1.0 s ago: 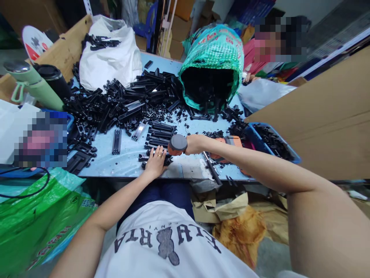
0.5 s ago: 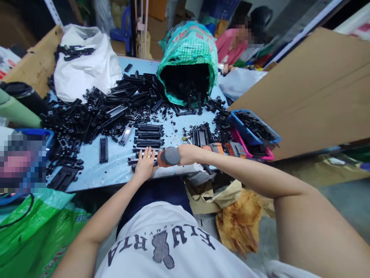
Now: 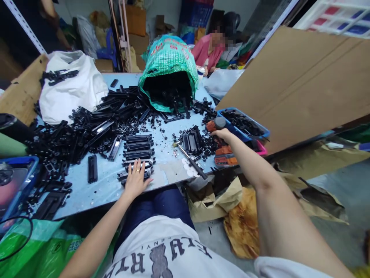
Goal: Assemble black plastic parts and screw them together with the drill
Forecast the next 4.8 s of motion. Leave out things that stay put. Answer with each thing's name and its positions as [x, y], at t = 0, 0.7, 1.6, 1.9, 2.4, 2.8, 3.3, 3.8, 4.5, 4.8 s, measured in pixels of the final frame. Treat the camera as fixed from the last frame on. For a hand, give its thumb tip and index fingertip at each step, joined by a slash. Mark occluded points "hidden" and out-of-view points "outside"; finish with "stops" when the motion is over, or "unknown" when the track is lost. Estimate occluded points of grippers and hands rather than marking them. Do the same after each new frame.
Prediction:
orange cordless drill: [221, 141] [214, 145] stops
bunch of assembled black plastic parts: [138, 156] [138, 159] [92, 184] outside hidden hidden hidden hidden hidden hidden
black plastic base plate: [92, 168] [92, 168] [92, 168] [92, 168] [92, 168] [92, 168] [92, 168] [92, 168] [140, 155] [150, 163]
black plastic base plate: hidden hidden hidden hidden hidden hidden [99, 147] [107, 158] stops
thin black plastic arm: hidden hidden hidden hidden hidden hidden hidden hidden [128, 163] [127, 179]
left hand: [149, 177]/[144, 164] [141, 185]/[142, 186] [69, 205]/[62, 192] outside outside [64, 165]/[61, 161] [99, 148]/[94, 150] [80, 140]/[66, 138] [129, 164]/[126, 163] [123, 183]/[120, 177]
right hand: [209, 135]/[212, 136] [141, 142]/[135, 138] [90, 189]/[82, 172] outside outside [87, 204]/[84, 204] [126, 171]/[126, 171] [123, 167]/[121, 166] [135, 153]/[139, 155] [147, 162]/[148, 152]

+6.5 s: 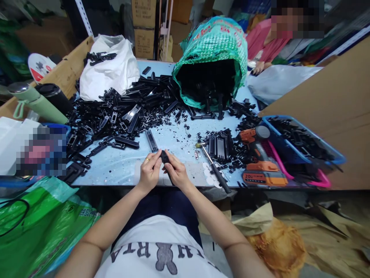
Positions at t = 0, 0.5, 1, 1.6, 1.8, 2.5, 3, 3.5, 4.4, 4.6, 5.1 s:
black plastic base plate: [166, 161] [169, 171] [155, 168] [151, 170] [150, 170] [160, 167] [160, 167] [160, 166] [160, 166] [159, 169] [163, 172]
thin black plastic arm: [160, 158] hidden hidden hidden hidden [153, 174] [153, 174] [153, 174] hidden hidden hidden
forked black plastic plate: hidden hidden [206, 133] [173, 175] [174, 173] [180, 171] [180, 171] [180, 171] [178, 171] [178, 172] [177, 176]
left hand: [160, 160]/[163, 150] [163, 170]/[173, 166] [162, 171]/[165, 164] [170, 183]/[166, 166] [167, 180]/[164, 169] [157, 124]/[158, 125] [145, 151]/[148, 150] [139, 165]/[147, 162] [173, 178]/[170, 168] [173, 176]/[169, 167] [165, 173]/[159, 172]
right hand: [165, 164]/[163, 150] [218, 134]/[221, 129] [208, 142]/[209, 138] [176, 179]/[179, 175] [175, 178]/[178, 174] [185, 151]/[186, 149] [178, 156]/[177, 155] [173, 166]/[174, 165] [176, 177]/[173, 167] [178, 176]/[173, 166] [179, 182]/[188, 176]

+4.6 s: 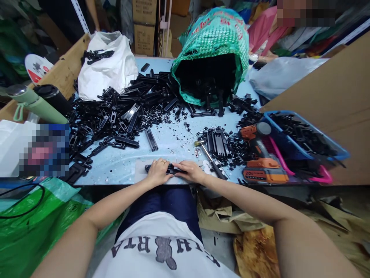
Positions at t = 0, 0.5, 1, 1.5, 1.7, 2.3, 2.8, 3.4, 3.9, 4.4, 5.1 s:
black plastic base plate: [160, 168] [163, 171] [153, 211] [152, 225] [155, 229] [158, 158] [156, 133] stops
black plastic base plate: [151, 139] [151, 139] [151, 139] [151, 139] [151, 139] [158, 127] [169, 156] [164, 161] [170, 158] [173, 161] [175, 161]
forked black plastic plate: [177, 171] [177, 176] [162, 216] [158, 227] [157, 227] hidden hidden hidden hidden hidden hidden
thin black plastic arm: hidden hidden hidden hidden hidden hidden hidden [144, 153] [158, 158] [162, 159] [162, 166]
left hand: [173, 175]/[169, 166] [165, 173]/[159, 172] [145, 193]/[146, 203] [139, 210]/[142, 207] [134, 231]/[154, 215] [166, 165]/[164, 152] [98, 138]/[91, 137] [146, 153]/[147, 150] [157, 162]/[160, 153] [161, 161]/[164, 153] [161, 167]/[162, 175]
right hand: [178, 175]/[173, 165] [179, 181]/[188, 175] [176, 206]/[167, 196] [174, 216]/[173, 205] [171, 212]/[156, 203] [159, 133]/[161, 121] [170, 159]/[171, 154] [163, 155]/[161, 149] [168, 163]/[163, 151] [170, 168]/[166, 152] [171, 171]/[169, 151]

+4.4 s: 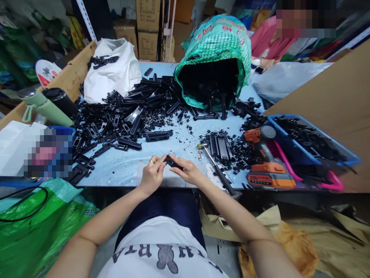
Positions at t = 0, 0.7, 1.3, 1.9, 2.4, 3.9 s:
black plastic base plate: [175, 164] [177, 164] [196, 181] [293, 149] [302, 133] [170, 161]
thin black plastic arm: [164, 161] [164, 169] [176, 194] hidden hidden [153, 156]
left hand: [163, 164]/[167, 156] [163, 170]/[164, 178] [176, 201]/[167, 205] [188, 176]/[186, 162] [155, 159]/[152, 154] [156, 159]/[157, 149]
right hand: [172, 171]/[168, 155] [173, 174]/[171, 154] [186, 200]/[183, 182] [281, 151]/[291, 146] [276, 135]/[290, 130] [164, 152]/[161, 143]

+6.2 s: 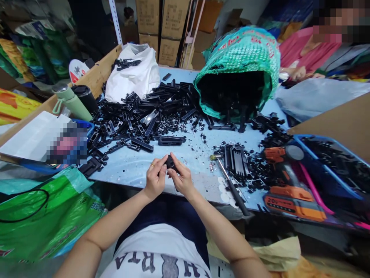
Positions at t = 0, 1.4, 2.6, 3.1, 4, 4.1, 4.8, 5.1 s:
thin black plastic arm: [166, 164] [169, 166] [165, 176] stops
left hand: [164, 167]/[168, 156] [172, 169]/[174, 157] [166, 167]/[164, 160] [155, 168]/[154, 159] [139, 173]/[143, 166] [139, 174]/[143, 166] [135, 131]/[133, 120] [136, 87]/[128, 80]
right hand: [169, 170]/[170, 153] [176, 170]/[174, 157] [169, 174]/[168, 161] [169, 142]/[169, 135] [170, 91]/[172, 84] [170, 90]/[173, 83] [181, 91]/[184, 83] [188, 92]/[192, 82]

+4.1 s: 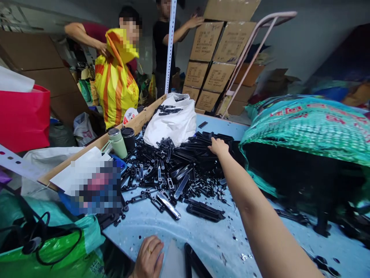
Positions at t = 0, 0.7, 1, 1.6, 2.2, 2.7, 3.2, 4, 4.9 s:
black plastic base plate: [198, 263] [198, 263] [198, 263] [198, 263] [198, 263] [198, 263] [198, 263] [198, 263] [203, 272]
thin black plastic arm: [188, 263] [188, 263] [188, 263] [188, 263] [188, 263] [188, 263] [188, 263] [188, 263] [186, 276]
yellow woven sack: [117, 81] [117, 81] [117, 81] [117, 81] [117, 81] [117, 81] [242, 118] [222, 133] [216, 130]
left hand: [157, 256]/[163, 247] [166, 200]/[167, 187] [175, 142]/[169, 133] [180, 148]/[174, 143] [180, 151]/[174, 143] unknown
right hand: [209, 147]/[212, 140] [222, 152]/[227, 144] [231, 155]/[238, 146] [232, 147]/[234, 139] [226, 136]/[236, 121] [235, 138]/[245, 123] [244, 135]/[258, 117] [241, 117]/[250, 100] [209, 269]/[212, 257]

